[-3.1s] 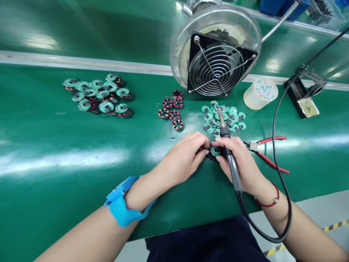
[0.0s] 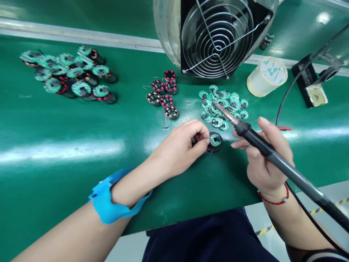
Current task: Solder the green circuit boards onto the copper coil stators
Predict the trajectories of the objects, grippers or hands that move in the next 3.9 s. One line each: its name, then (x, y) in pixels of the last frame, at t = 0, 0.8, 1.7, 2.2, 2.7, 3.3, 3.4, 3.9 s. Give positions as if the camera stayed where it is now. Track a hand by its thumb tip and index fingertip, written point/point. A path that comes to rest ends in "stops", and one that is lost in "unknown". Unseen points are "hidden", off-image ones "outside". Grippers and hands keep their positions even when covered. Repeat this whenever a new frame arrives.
soldering iron: (270, 153) (237, 159) (281, 164) (281, 172) (277, 159) (228, 148) (229, 149) (230, 163)
left hand: (205, 139)/(206, 144) (211, 143)/(212, 148) (205, 139)/(206, 147) (204, 139)/(205, 148) (204, 139)/(206, 147) (201, 145)/(205, 143) (203, 145)/(205, 145) (209, 143)/(209, 149)
right hand: (245, 152)/(254, 123) (223, 151)/(216, 131) (254, 161)/(247, 140) (254, 169)/(241, 155) (250, 156)/(258, 128) (210, 149)/(210, 130) (210, 149)/(210, 128) (218, 157)/(205, 141)

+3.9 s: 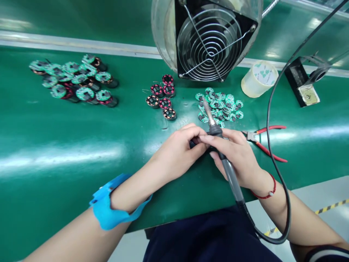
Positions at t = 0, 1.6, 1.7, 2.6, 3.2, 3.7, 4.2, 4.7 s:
soldering iron: (225, 160) hidden (262, 153) (241, 154) (246, 154) (246, 157) (232, 155) (245, 150)
coil stator with green circuit board: (210, 144) (211, 142) (211, 142) (213, 141) (215, 139) (216, 144) (217, 143) (129, 93)
left hand: (206, 142)/(206, 148) (199, 140)/(200, 147) (200, 140)/(200, 146) (210, 143)/(212, 142) (214, 145)/(218, 133) (217, 138)/(222, 135) (220, 142)/(229, 139) (135, 93)/(137, 81)

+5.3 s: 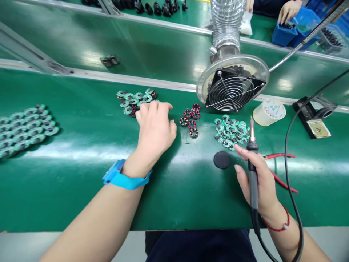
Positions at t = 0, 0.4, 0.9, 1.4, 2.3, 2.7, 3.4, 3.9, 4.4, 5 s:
soldering iron: (253, 171) (253, 171) (252, 171) (249, 171) (249, 171) (250, 172) (244, 170) (240, 168) (253, 167) (255, 169)
copper coil stator: (183, 122) (184, 121) (186, 121) (194, 127) (232, 162) (234, 163) (230, 162) (224, 160) (226, 160) (234, 161)
round green circuit board: hidden hidden hidden hidden hidden hidden hidden hidden (219, 141) (236, 158)
left hand: (172, 120)/(174, 109) (185, 127)/(183, 112) (187, 128)/(186, 117) (201, 132)/(195, 127) (222, 151)/(219, 159) (221, 152)/(216, 159) (222, 156)/(215, 163) (213, 141)/(212, 143) (215, 140)/(213, 140) (235, 159)/(228, 168)
right hand: (236, 167)/(238, 150) (237, 167)/(240, 151) (236, 167)/(237, 151) (233, 167)/(235, 151) (230, 169)/(235, 154) (230, 168)/(232, 155) (228, 167)/(229, 155) (227, 165)/(226, 150) (238, 162)/(239, 147) (233, 166)/(243, 152)

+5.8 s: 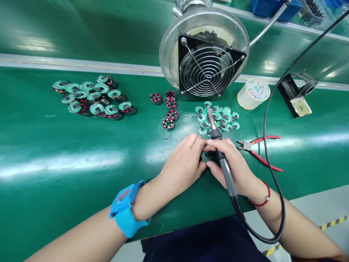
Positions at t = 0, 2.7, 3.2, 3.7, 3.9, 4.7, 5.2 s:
left hand: (200, 156)/(207, 151) (198, 149)/(199, 153) (199, 149)/(199, 153) (202, 151)/(201, 156) (200, 151)/(201, 155) (200, 150)/(197, 157) (200, 147)/(197, 154)

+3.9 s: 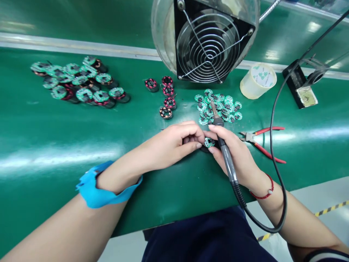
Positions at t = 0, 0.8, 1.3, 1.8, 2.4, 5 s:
left hand: (201, 142)/(202, 146) (201, 141)/(197, 148) (200, 138)/(197, 145) (198, 145)/(195, 147) (199, 143)/(197, 150) (198, 141)/(198, 148)

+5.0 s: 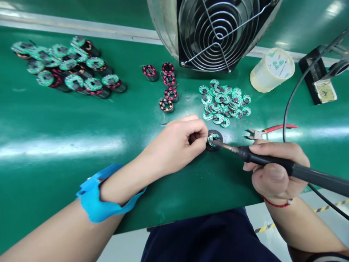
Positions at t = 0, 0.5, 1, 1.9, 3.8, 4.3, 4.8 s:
soldering iron: hidden hidden hidden (234, 152) (283, 158) (284, 166) (282, 158)

